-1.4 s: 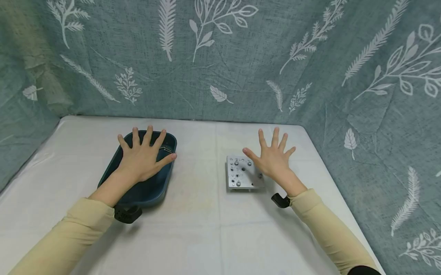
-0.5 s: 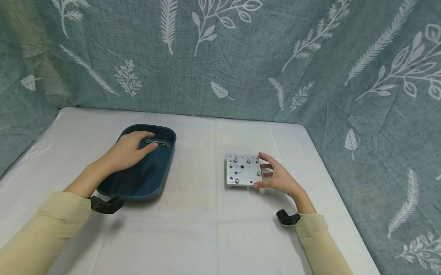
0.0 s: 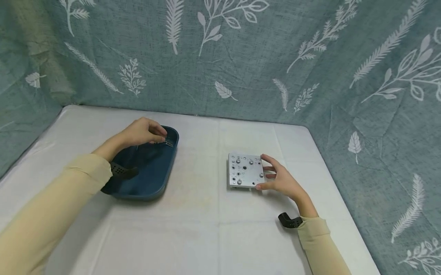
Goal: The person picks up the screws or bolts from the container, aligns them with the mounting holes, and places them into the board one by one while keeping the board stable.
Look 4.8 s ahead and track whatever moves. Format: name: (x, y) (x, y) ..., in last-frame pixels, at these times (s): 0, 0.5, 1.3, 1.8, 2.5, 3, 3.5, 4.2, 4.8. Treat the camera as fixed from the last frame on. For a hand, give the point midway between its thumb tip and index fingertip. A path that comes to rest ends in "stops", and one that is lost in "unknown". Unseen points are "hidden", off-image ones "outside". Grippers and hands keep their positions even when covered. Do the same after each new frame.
small silver screw: hidden hidden (170, 146) (165, 142) (223, 147) (251, 178) (253, 183) stops
left hand: (159, 137) (161, 144) (161, 146) (156, 138) (215, 143) (242, 170) (245, 176) (246, 182) (176, 137)

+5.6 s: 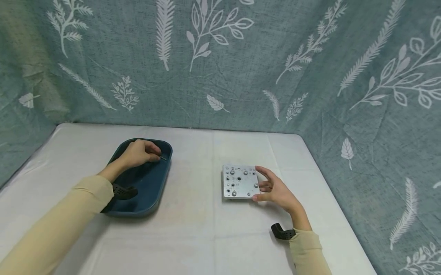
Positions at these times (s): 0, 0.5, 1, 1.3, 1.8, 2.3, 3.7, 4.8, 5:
small silver screw: hidden (162, 160) (158, 141) (176, 139) (218, 161) (225, 174) (234, 184) stops
left hand: (154, 155) (154, 158) (150, 141) (167, 136) (208, 155) (216, 169) (226, 181) (173, 153) (155, 147)

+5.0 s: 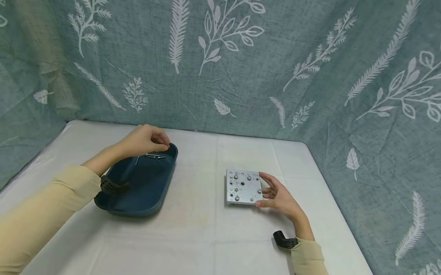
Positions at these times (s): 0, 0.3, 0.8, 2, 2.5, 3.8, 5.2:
small silver screw: hidden hidden (163, 158) (166, 155) (189, 151) (232, 192) hidden
left hand: (162, 147) (155, 152) (155, 156) (158, 152) (180, 149) (224, 185) (223, 192)

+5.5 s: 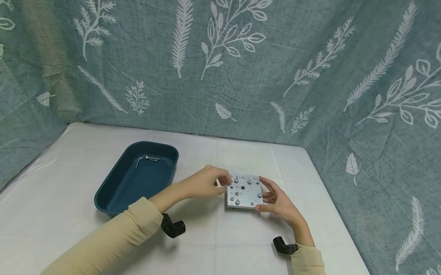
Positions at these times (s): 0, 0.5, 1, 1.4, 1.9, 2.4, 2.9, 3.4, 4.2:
silver screw: (152, 157) hidden hidden hidden (159, 165) (158, 169) (177, 162) (215, 174) (232, 185)
left hand: (218, 185) (162, 148) (156, 156) (152, 160) (154, 166) (152, 164) (172, 155) (206, 166) (222, 178)

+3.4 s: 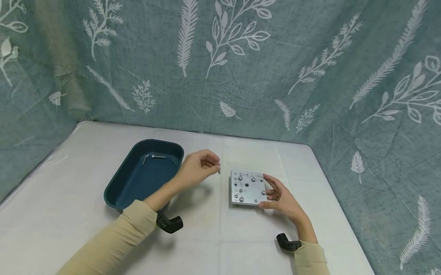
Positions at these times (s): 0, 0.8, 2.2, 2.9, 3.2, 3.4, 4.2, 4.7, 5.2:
silver screw: (219, 171) (235, 182) stops
long silver bolt: (158, 157) (158, 157) (158, 157) (158, 157) (158, 157) (158, 157) (170, 160) (171, 162) (169, 155)
left hand: (211, 164) (227, 176) (219, 175) (157, 152) (155, 149) (155, 151) (161, 161) (161, 161) (160, 151)

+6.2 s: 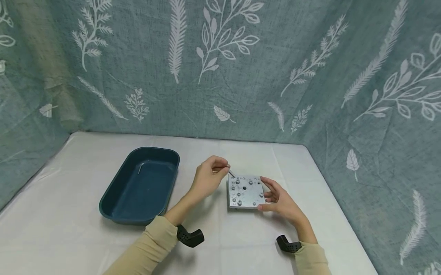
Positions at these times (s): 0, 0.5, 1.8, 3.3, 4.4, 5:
long silver bolt: (232, 173) (239, 184) (244, 188) stops
L-shaped hex key: (143, 163) (143, 163) (143, 163) hidden (153, 172) hidden
left hand: (219, 165) (230, 174) (236, 179) (149, 162) (151, 170) (151, 172)

